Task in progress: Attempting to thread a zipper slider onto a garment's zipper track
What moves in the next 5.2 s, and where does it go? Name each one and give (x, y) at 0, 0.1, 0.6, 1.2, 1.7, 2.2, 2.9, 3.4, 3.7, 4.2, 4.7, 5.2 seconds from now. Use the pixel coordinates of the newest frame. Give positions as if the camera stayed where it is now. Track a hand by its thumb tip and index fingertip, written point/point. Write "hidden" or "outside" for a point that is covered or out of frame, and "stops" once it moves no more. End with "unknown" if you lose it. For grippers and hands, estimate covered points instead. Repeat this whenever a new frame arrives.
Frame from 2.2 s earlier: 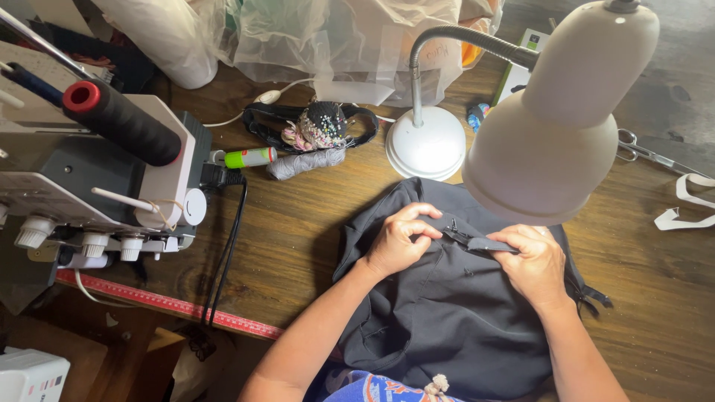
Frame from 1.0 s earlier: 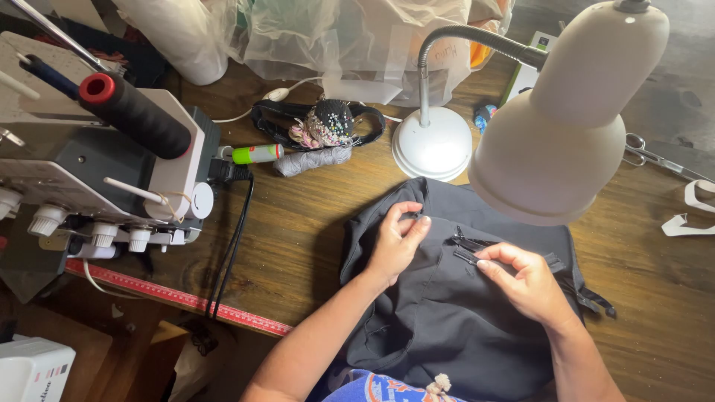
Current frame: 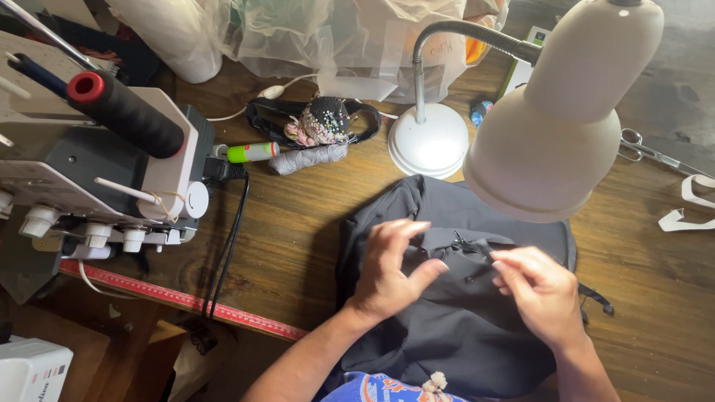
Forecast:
dark gray zipper: (492, 252) (501, 248) (511, 255) (542, 249) (509, 243) (489, 235) (511, 238) (518, 239) (516, 239) (506, 239) stops
left hand: (443, 267)/(427, 229) (471, 285)/(462, 242) (461, 274)/(448, 268) (458, 227)/(474, 234) (443, 221)/(460, 214) (443, 232)/(442, 225) (428, 240)/(427, 237) (455, 291)/(481, 273) (445, 270)/(441, 238) (456, 261)/(458, 258) (446, 273)/(447, 264) (438, 276)/(445, 283)
right hand: (496, 269)/(490, 261) (486, 281)/(477, 269) (534, 300)/(552, 296) (596, 289)/(611, 298) (559, 265)/(567, 259) (505, 251)/(509, 239) (460, 259)/(471, 238) (465, 235)/(465, 230) (474, 244)/(465, 236) (460, 263)/(457, 258) (470, 258)/(468, 253) (467, 268)/(464, 264)

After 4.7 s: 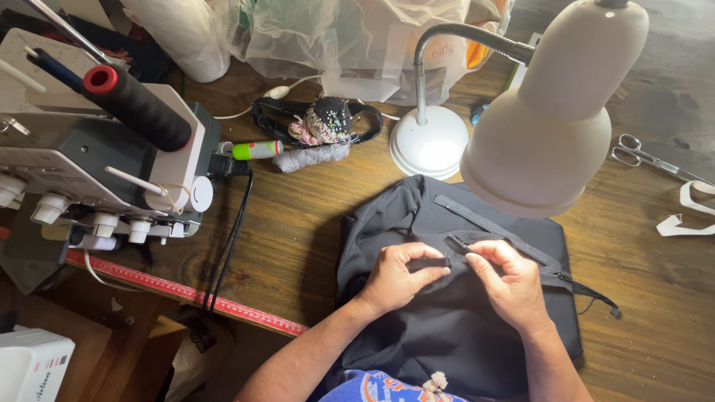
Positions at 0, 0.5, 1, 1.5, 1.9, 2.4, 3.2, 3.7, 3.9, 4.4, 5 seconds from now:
left hand: (445, 269)/(446, 260) (437, 272)/(443, 279) (438, 276)/(441, 276) (437, 276)/(438, 274) (443, 276)/(439, 268) (442, 275)/(445, 266) (437, 274)/(443, 265) (449, 262)/(442, 257) (450, 262)/(443, 257) (452, 267)/(440, 262) (455, 277)/(457, 263)
right hand: (469, 255)/(467, 250) (465, 264)/(463, 259) (467, 260)/(459, 254) (464, 275)/(454, 271) (462, 280)/(454, 273) (459, 282)/(454, 272) (461, 274)/(457, 268) (465, 274)/(459, 271) stops

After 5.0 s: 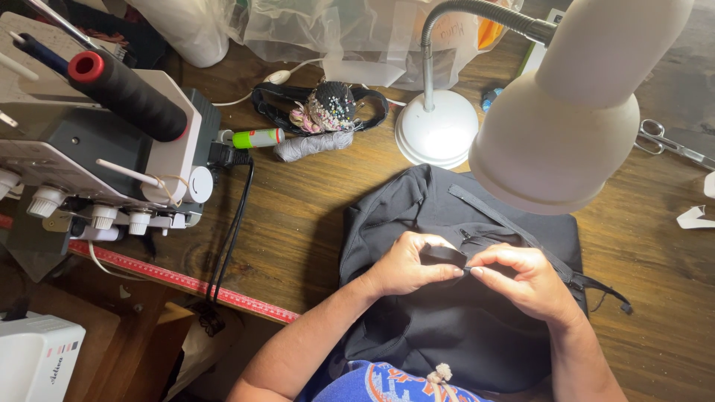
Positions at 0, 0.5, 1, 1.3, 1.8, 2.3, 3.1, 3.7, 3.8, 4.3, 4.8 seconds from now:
dark gray zipper: (512, 232) (515, 235) (515, 234) (512, 234) (510, 233) (497, 244) (491, 231) (500, 234) stops
left hand: (462, 273)/(465, 258) (456, 284)/(459, 288) (444, 283)/(451, 282) (451, 276)/(458, 258) (455, 245)/(454, 270) (469, 264)/(474, 253) (471, 262)/(475, 250) (469, 248)/(476, 250) (467, 248)/(475, 244) (461, 265)/(468, 267) (472, 268)/(459, 248)
right hand: (474, 271)/(468, 271) (477, 293)/(465, 280) (473, 290)/(467, 278) (473, 287)/(469, 280) (483, 276)/(481, 263) (494, 255)/(490, 253) (491, 253)/(488, 256) (485, 258)/(485, 272) (486, 257)/(495, 275) (492, 257)/(494, 269) (491, 260)/(493, 272)

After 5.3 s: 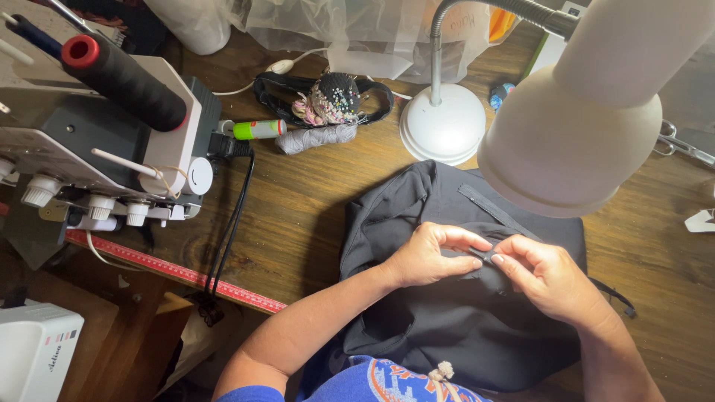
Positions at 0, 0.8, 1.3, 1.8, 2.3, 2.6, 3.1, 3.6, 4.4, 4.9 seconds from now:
black fabric garment: (464, 288) (463, 279) (451, 236) (441, 229) (468, 278) (469, 287) (475, 289) (475, 289) (488, 276) (486, 280)
dark gray zipper: (509, 231) (498, 225) (495, 221) (492, 218) (489, 214) (519, 230) (526, 235) (526, 236) (542, 251) (541, 248)
left hand: (479, 264)/(489, 249) (469, 252)/(475, 249) (466, 244)/(462, 253) (467, 241)/(453, 252) (475, 244)/(471, 253) (480, 250)/(485, 252) (483, 254)/(485, 250) (485, 253)/(486, 250) (483, 285)/(494, 278) (487, 268)/(489, 261)
right hand: (497, 258)/(499, 271) (482, 262)/(483, 259) (352, 108)/(352, 100) (350, 96)/(356, 103) (509, 222)/(496, 232) (511, 252)/(503, 249) (511, 264)/(508, 255) (516, 270)/(514, 257) (501, 309)/(508, 300) (510, 292)/(513, 287)

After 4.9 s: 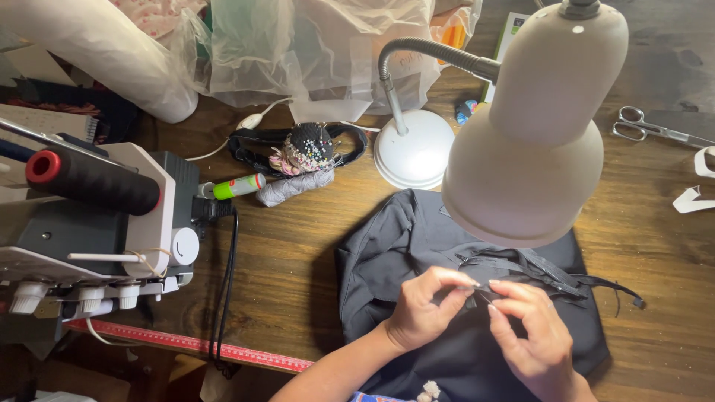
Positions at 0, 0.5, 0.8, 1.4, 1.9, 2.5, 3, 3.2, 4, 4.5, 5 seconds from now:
dark gray zipper: (516, 262) (511, 259) (510, 256) (489, 258) (490, 257) (503, 253) (514, 259) (513, 258) (513, 259) (517, 263) (517, 263)
sewing pin: (486, 298) (481, 284) (478, 277) (473, 264) hidden hidden hidden hidden hidden hidden hidden
left hand: (468, 291)/(468, 284) (467, 278)/(462, 268) (470, 276)/(464, 264) (477, 292)/(454, 219) (464, 266)/(467, 257) (462, 266)/(472, 256) (463, 264)/(473, 263) (468, 271)/(477, 262) (467, 275)/(476, 272) (483, 284)/(486, 279) (476, 296)/(476, 290)
right hand: (494, 312)/(497, 307) (498, 293)/(496, 294) (496, 294)/(489, 284) (493, 266)/(489, 258) (498, 264)/(480, 249) (495, 285)/(493, 261) (495, 285)/(495, 275) (501, 283)/(499, 276) (493, 289)/(494, 289) (497, 286)/(500, 285) (491, 293)/(488, 288)

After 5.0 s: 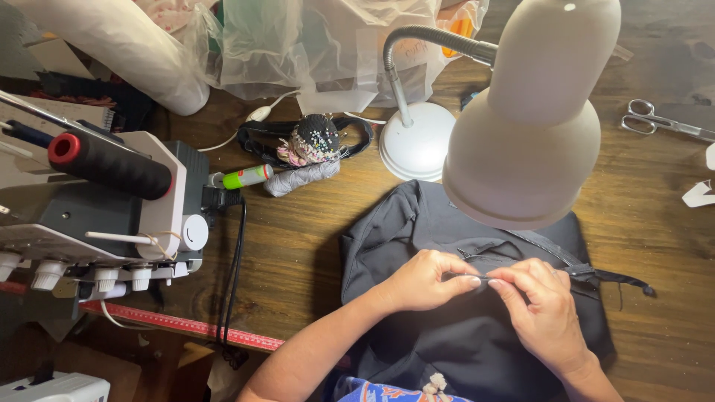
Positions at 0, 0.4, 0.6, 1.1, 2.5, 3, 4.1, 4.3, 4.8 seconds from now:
black fabric garment: (474, 304) (475, 301) (474, 302) (470, 306) (466, 310) (463, 307) (466, 314) (470, 320) (472, 322)
dark gray zipper: (521, 255) (518, 253) (511, 259) (505, 265) (530, 264) (522, 261) (492, 262) (495, 266) (507, 287)
left hand: (478, 286)/(479, 281) (476, 272)/(479, 271) (471, 274)/(477, 272) (466, 279)/(477, 276) (454, 275)/(461, 272) (431, 286)/(441, 284) (432, 322)/(444, 318) (435, 329)/(446, 326) (445, 366)/(457, 367)
right hand: (494, 284)/(491, 279) (493, 278)/(493, 265) (503, 283)/(508, 263) (502, 283)/(506, 265) (604, 329)/(609, 322) (547, 280)/(558, 286) (530, 276)/(546, 280) (547, 285)/(553, 281) (555, 205)/(554, 206)

